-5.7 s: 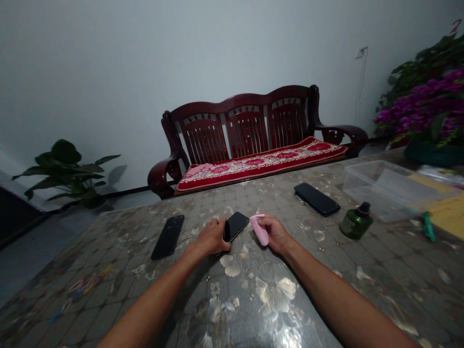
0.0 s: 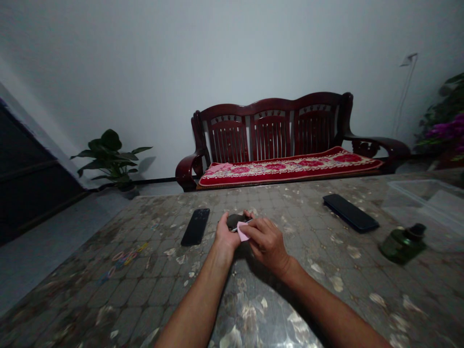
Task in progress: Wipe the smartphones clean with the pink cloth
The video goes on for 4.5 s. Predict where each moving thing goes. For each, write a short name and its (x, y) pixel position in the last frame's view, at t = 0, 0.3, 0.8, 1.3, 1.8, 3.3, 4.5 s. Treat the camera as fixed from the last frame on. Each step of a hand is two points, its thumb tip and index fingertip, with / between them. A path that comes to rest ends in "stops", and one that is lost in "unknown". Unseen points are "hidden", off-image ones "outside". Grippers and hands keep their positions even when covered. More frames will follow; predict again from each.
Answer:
pink cloth: (243, 231) (250, 226) (251, 225) (247, 229) (243, 231) (252, 228) (254, 231)
right hand: (249, 234)/(239, 228) (255, 228)/(246, 223) (255, 228)/(247, 224) (252, 231)/(243, 226) (250, 234)/(241, 228) (259, 230)/(250, 225) (260, 231)/(252, 233)

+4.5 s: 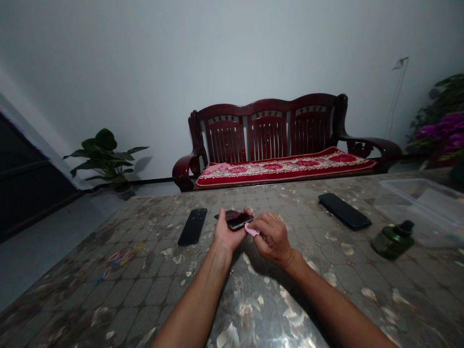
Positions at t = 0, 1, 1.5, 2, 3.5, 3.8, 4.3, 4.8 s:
smartphone with light teal back: (235, 219) (235, 220) (235, 220) (243, 219) (253, 230) (253, 229) (254, 236) (254, 238)
pink cloth: (251, 230) (250, 231) (263, 218) (267, 211) (261, 223) stops
left hand: (225, 208)/(244, 207) (229, 208)/(242, 210) (238, 213)/(244, 219) (248, 234)/(237, 221) (259, 236)/(250, 226) (260, 234)/(251, 227) (249, 241)/(252, 232) (243, 258)/(250, 231)
right hand: (256, 230)/(249, 232) (254, 230)/(249, 233) (266, 220)/(259, 219) (268, 213)/(262, 212) (266, 224)/(261, 224) stops

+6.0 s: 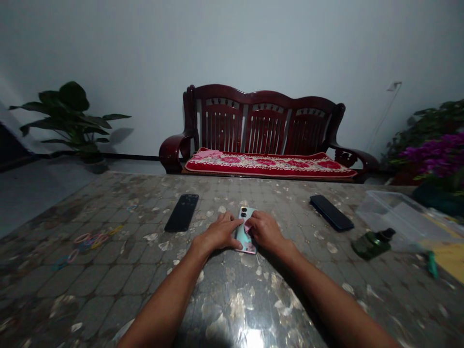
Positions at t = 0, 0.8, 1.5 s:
right hand: (250, 228)/(247, 230) (247, 233)/(244, 236) (254, 218)/(249, 219)

